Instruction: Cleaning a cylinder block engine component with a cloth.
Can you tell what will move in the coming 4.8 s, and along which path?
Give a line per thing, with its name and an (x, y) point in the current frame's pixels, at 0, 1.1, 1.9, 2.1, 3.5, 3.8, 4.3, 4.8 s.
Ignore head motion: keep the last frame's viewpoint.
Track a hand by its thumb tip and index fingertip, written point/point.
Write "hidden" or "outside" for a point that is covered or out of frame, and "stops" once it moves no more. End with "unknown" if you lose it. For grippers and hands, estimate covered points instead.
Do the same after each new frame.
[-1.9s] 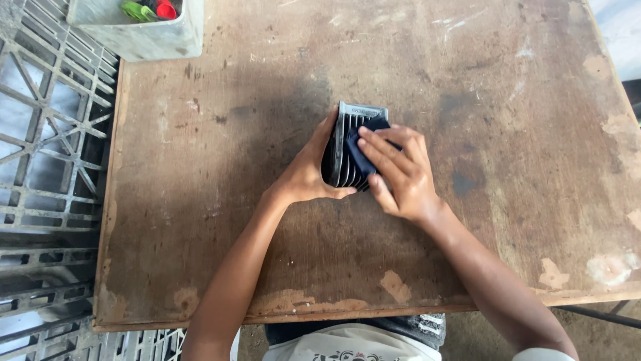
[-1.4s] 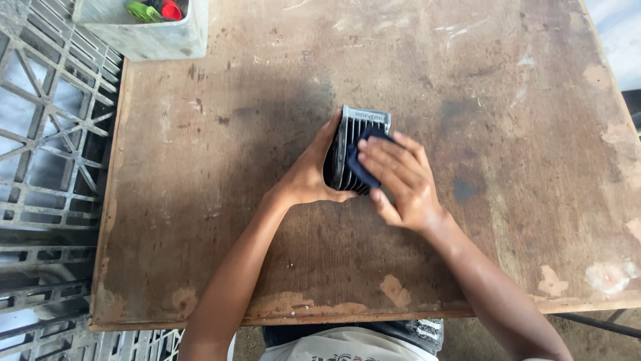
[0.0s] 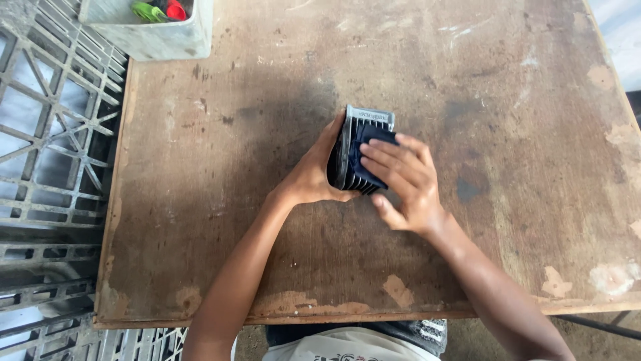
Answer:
dark blue cloth: (374, 153) (369, 133) (369, 156) (368, 137) (372, 159) (373, 154) (372, 141) (370, 157)
right hand: (373, 200)/(360, 160) (365, 174)/(359, 135) (363, 205)/(352, 160) (365, 178)/(355, 137) (380, 194)/(363, 170) (380, 187)/(364, 165) (384, 170)/(369, 152) (371, 196)/(370, 170)

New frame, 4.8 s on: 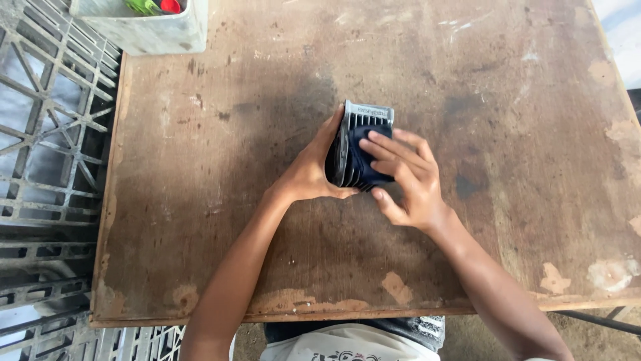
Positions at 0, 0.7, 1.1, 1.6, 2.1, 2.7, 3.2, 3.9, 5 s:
dark blue cloth: (371, 153) (368, 158) (374, 139) (375, 156) (379, 137) (380, 137) (379, 159) (385, 149) (386, 149)
left hand: (360, 193)/(341, 105) (359, 196)/(342, 108) (357, 195)/(340, 108) (360, 193)/(340, 106) (360, 194)/(341, 107) (360, 194)/(341, 106) (360, 196)/(342, 105) (360, 193)/(341, 104) (357, 191)/(355, 116)
right hand: (372, 192)/(371, 166) (368, 192)/(354, 157) (382, 165)/(364, 135) (382, 189)/(363, 157) (398, 159)/(371, 133) (393, 163)/(375, 130) (390, 191)/(369, 156) (406, 168)/(378, 143) (403, 166)/(379, 145)

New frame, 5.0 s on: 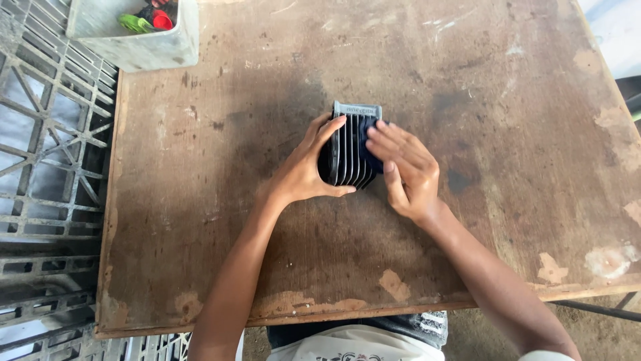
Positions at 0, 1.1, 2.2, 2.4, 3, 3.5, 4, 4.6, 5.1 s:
finned metal cylinder block: (353, 146) (349, 149) (331, 150) (328, 147) (321, 147) stops
dark blue cloth: (374, 145) (369, 159) (360, 161) (350, 151) (342, 151) (348, 156) (360, 149) (358, 150) (351, 156)
left hand: (350, 189)/(343, 116) (348, 197)/(338, 125) (312, 155)/(319, 121) (304, 153)/(311, 120) (295, 141)/(284, 103) (295, 141)/(298, 100) (299, 143)/(301, 101) (298, 141)/(300, 98) (296, 140)/(297, 97)
right hand: (390, 161)/(367, 142) (385, 163)/(370, 155) (361, 172)/(359, 167) (355, 163)/(349, 155) (346, 159)/(340, 153) (351, 167)/(347, 163) (351, 148)/(348, 144) (348, 146)/(346, 141) (349, 170)/(347, 170)

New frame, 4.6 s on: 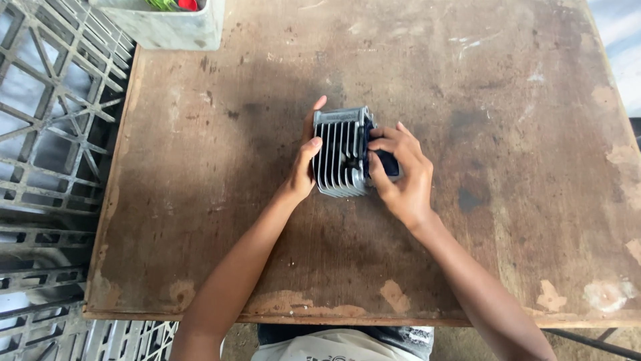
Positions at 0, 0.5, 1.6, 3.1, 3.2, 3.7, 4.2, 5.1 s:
dark blue cloth: (380, 155) (371, 160) (369, 176) (370, 162) (372, 172) (375, 158) (372, 157) (377, 157)
right hand: (370, 150)/(368, 145) (368, 174)/(366, 175) (366, 198)/(365, 166) (355, 195)/(368, 158) (358, 207)/(371, 172) (379, 164)/(373, 156) stops

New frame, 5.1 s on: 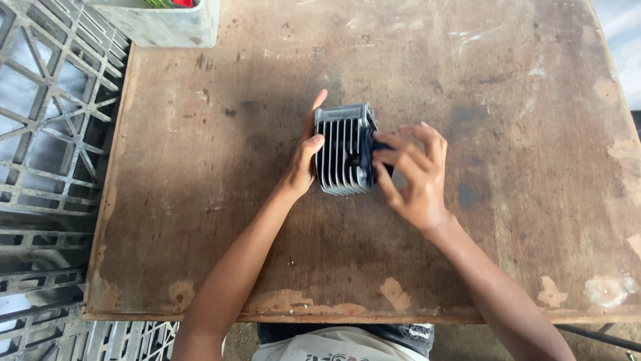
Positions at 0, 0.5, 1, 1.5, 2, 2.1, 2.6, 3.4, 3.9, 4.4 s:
finned metal cylinder block: (345, 148) (345, 147) (345, 148) (343, 145) (340, 148) (340, 147) (330, 149) (353, 153) stops
dark blue cloth: (377, 154) (380, 147) (380, 152) (378, 144) (375, 132) (381, 138) (376, 170) (398, 159) stops
left hand: (323, 137)/(325, 92) (326, 136)/(328, 89) (324, 138)/(328, 93) (320, 135)/(326, 91) (311, 136)/(316, 93) (308, 135)/(314, 93) (298, 133)/(319, 108) (318, 132)/(335, 116) (319, 137)/(332, 114) (320, 139)/(332, 116)
right hand: (374, 161)/(371, 157) (375, 156)/(374, 147) (374, 160)/(373, 149) (374, 150)/(375, 135) (377, 129)/(377, 131) (383, 133)/(380, 137) (374, 174)/(369, 155) (393, 164)/(390, 148) (388, 162)/(383, 145) (389, 160)/(382, 143)

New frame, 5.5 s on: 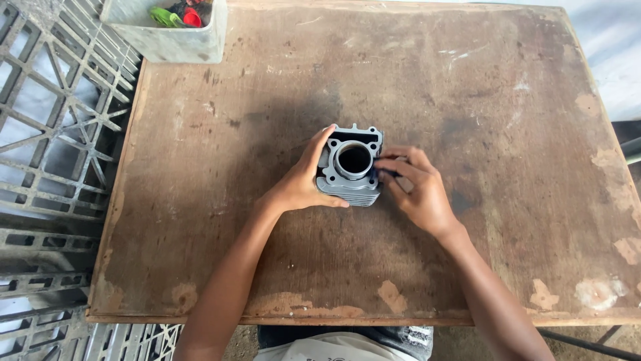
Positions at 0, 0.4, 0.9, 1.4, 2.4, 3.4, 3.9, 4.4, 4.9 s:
dark blue cloth: (381, 169) (378, 167) (372, 176) (360, 194) (367, 187) (365, 188) (358, 187) (374, 180) (372, 180)
left hand: (348, 205)/(335, 126) (345, 203)/(335, 127) (343, 203)/(334, 127) (343, 205)/(336, 128) (340, 201)/(335, 138) stops
right hand: (381, 174)/(376, 165) (384, 171)/(375, 161) (389, 180)/(376, 176) (375, 197)/(359, 197) (381, 193)/(368, 192) (381, 190)/(366, 189) (373, 192)/(360, 192) (380, 191)/(369, 186) (384, 184)/(376, 182)

